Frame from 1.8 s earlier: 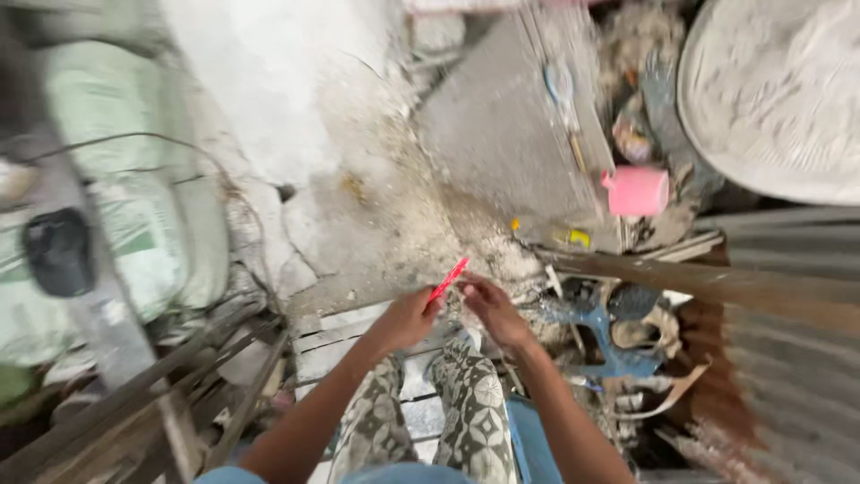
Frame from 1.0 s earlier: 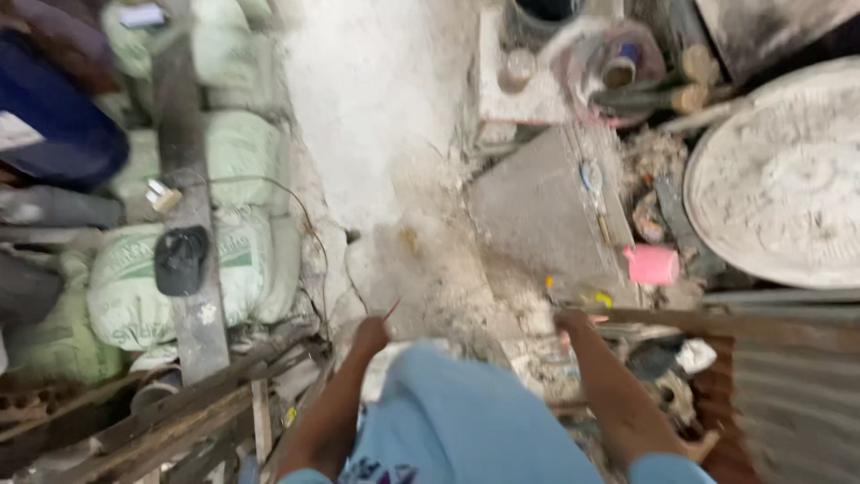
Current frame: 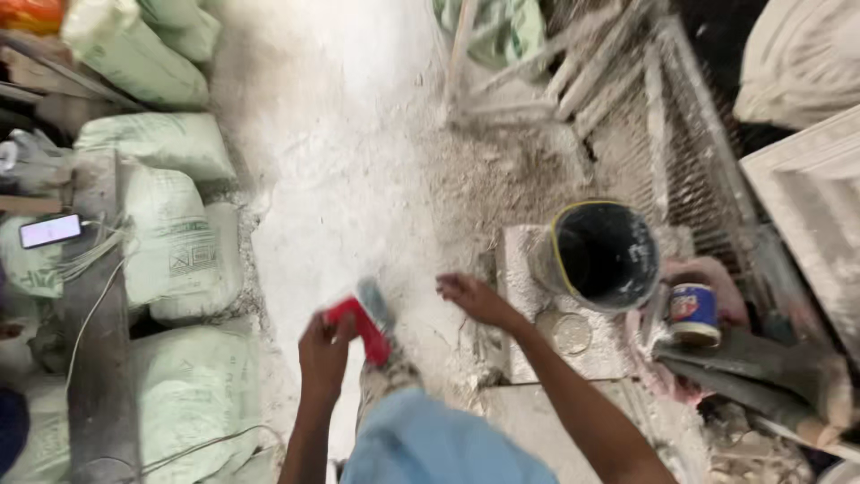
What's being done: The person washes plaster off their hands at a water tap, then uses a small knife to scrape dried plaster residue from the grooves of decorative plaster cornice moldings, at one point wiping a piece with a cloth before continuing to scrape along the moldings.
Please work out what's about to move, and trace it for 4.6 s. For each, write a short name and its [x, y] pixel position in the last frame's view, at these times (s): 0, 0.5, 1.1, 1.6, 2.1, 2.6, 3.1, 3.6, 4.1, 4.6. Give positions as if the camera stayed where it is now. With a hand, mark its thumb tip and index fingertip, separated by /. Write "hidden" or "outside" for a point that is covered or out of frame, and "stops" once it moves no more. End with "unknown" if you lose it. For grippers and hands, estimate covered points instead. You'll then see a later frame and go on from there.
red plastic scraper: [360, 327] [396, 95] outside outside outside outside outside outside outside outside
left hand: [350, 312]/[348, 317] [393, 84]/[397, 89] outside outside outside outside outside outside outside outside
right hand: [440, 288]/[436, 278] [413, 131]/[411, 135] outside outside outside outside outside outside outside outside

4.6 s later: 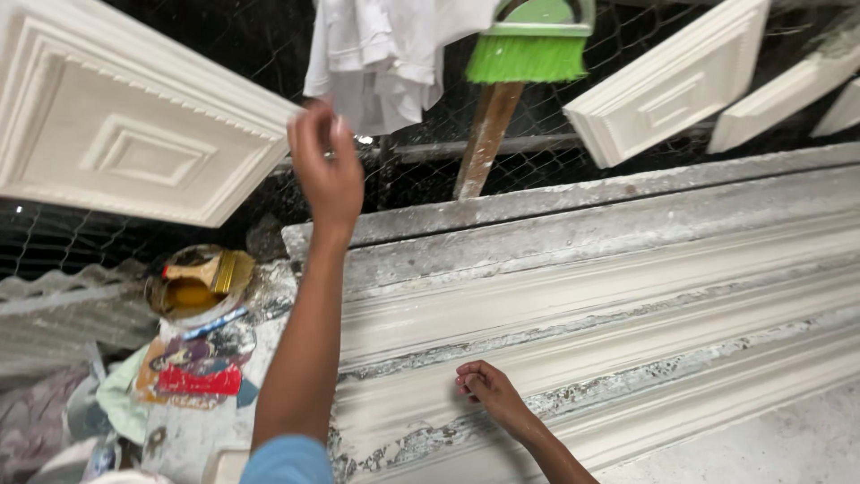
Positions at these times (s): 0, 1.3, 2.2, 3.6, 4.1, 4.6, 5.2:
white cloth: [370, 60] outside outside outside outside outside outside
left hand: [341, 130]/[333, 114] outside outside outside outside outside outside
right hand: [469, 376]/[458, 374] [619, 456]/[593, 436] outside outside outside outside outside

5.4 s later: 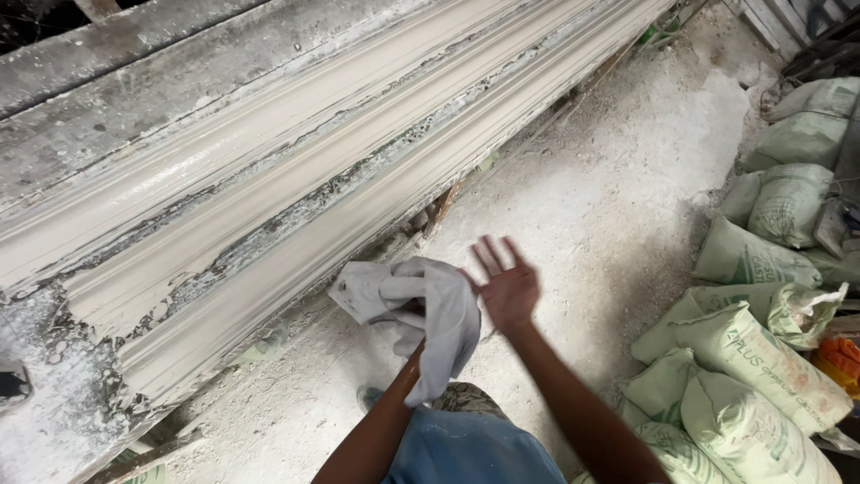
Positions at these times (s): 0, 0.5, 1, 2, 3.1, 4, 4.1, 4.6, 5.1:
white cloth: [427, 312] [415, 335] [396, 312] [390, 305] [414, 319] [401, 332] [359, 343] [421, 279] [364, 301]
left hand: [443, 287]/[456, 278] [402, 280]/[423, 267] [382, 271]/[401, 258] [410, 263]/[417, 258] [449, 295]/[448, 277] [463, 220]/[482, 227] [421, 195]/[447, 203] [443, 286]/[413, 238] [324, 349]/[346, 331]
right hand: [525, 267]/[503, 246] [452, 298]/[448, 268] [421, 307]/[427, 275] [426, 288]/[416, 278] [430, 312]/[439, 260] [455, 279]/[434, 264] [452, 272]/[431, 257] [443, 245]/[420, 234] [371, 294]/[351, 258]

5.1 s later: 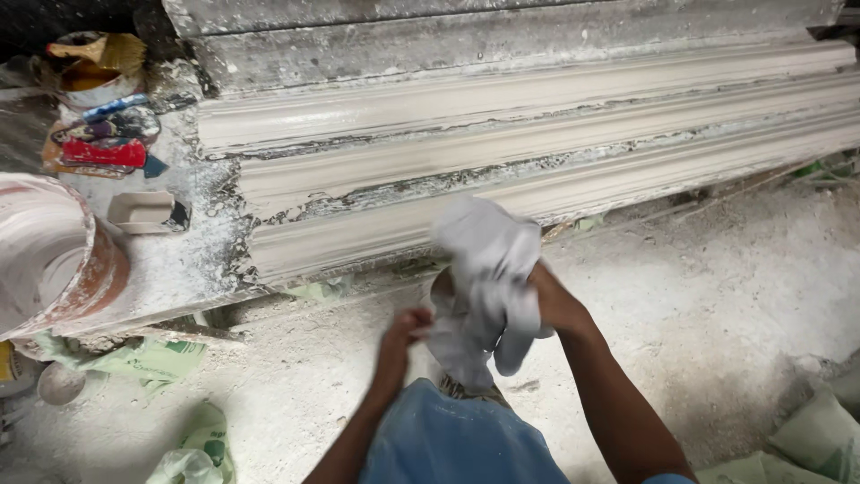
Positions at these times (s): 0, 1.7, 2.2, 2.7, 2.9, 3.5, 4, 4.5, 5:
white cloth: [486, 282] outside outside outside stops
putty knife with purple handle: [105, 129] [105, 129] [105, 129] [105, 129] [105, 129] [105, 129] [106, 136] [152, 48] [242, 215]
left hand: [410, 314]/[432, 310] outside unknown
right hand: [487, 282]/[480, 245] [394, 71]/[392, 22] [398, 152]/[388, 147] [401, 157]/[388, 157] [412, 169]/[399, 169] [398, 189]/[390, 194] [344, 199]/[340, 203] [314, 191]/[310, 194] [341, 208]/[334, 211]

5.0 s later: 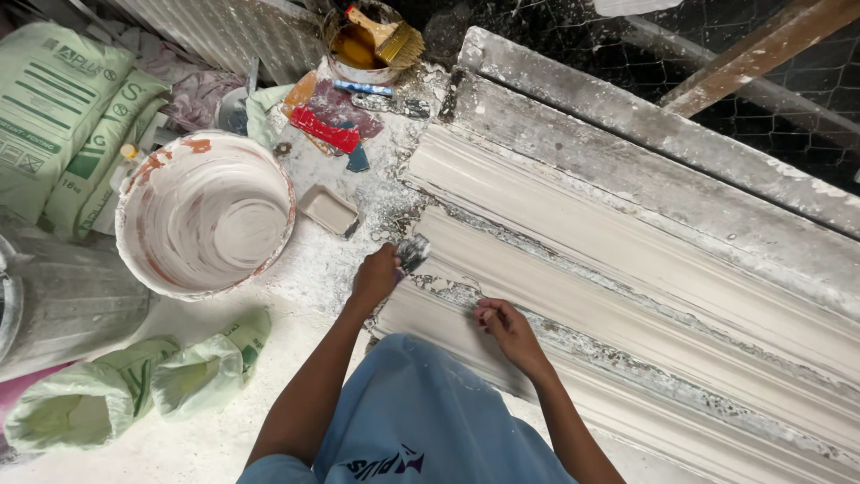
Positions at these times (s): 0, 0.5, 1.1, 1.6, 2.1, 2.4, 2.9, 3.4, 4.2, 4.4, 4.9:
putty knife with purple handle: [402, 263] [391, 278] [391, 278] [391, 278] [391, 278] [391, 278] [391, 278] [391, 278] [391, 278] [410, 278] [426, 249]
small rectangular plastic scoop: [329, 211] [328, 207] [329, 208] [347, 218] [248, 205] [245, 208] [256, 219] [233, 93] [301, 137] stops
plaster-coated orange bucket: [206, 215] [206, 215] [206, 215] [206, 215] [206, 215] [206, 215] [214, 212] [193, 74] [292, 121] [289, 114] [285, 131]
left hand: [399, 268]/[396, 254] [345, 233]/[343, 229] [349, 238]/[347, 228] [367, 249]/[365, 240] [254, 219]/[251, 220] [250, 206]/[247, 203] [198, 276]/[196, 288] [159, 150]/[171, 158] [277, 132]/[271, 139] [272, 124]/[263, 123] [420, 271]/[424, 272]
right hand: [488, 311]/[479, 303] [475, 308]/[465, 300] [460, 304]/[451, 298] [467, 305]/[458, 298] [453, 301]/[444, 296] [441, 297]/[431, 290] [439, 295]/[430, 289] [390, 241]/[381, 239] [415, 292]/[414, 288] [398, 318]/[407, 310] [407, 300]/[415, 286]

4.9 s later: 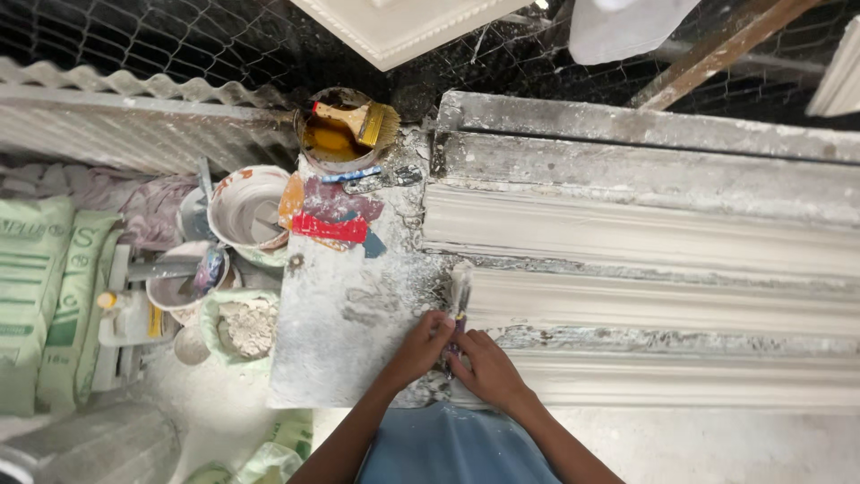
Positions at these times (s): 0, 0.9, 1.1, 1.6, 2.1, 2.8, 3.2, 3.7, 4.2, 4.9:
putty knife with purple handle: [458, 312] [397, 414] [395, 417] [358, 454] [374, 404] outside [362, 467] [439, 415] [445, 404] [453, 384]
left hand: [448, 323]/[449, 320] [385, 388]/[398, 400] [392, 385]/[403, 395] [380, 434]/[353, 420] [389, 398]/[373, 368] outside/[368, 478] [375, 457]/[363, 449] [443, 418]/[434, 397] [446, 415]/[439, 399] [456, 393]/[452, 382]
right hand: [450, 360]/[452, 342] [538, 379]/[529, 366] [505, 383]/[498, 371] [453, 378]/[450, 364] [442, 373]/[447, 366] [450, 364]/[445, 360] [451, 361]/[446, 363] [458, 350]/[456, 357] [467, 353]/[463, 340] [465, 356]/[465, 348]

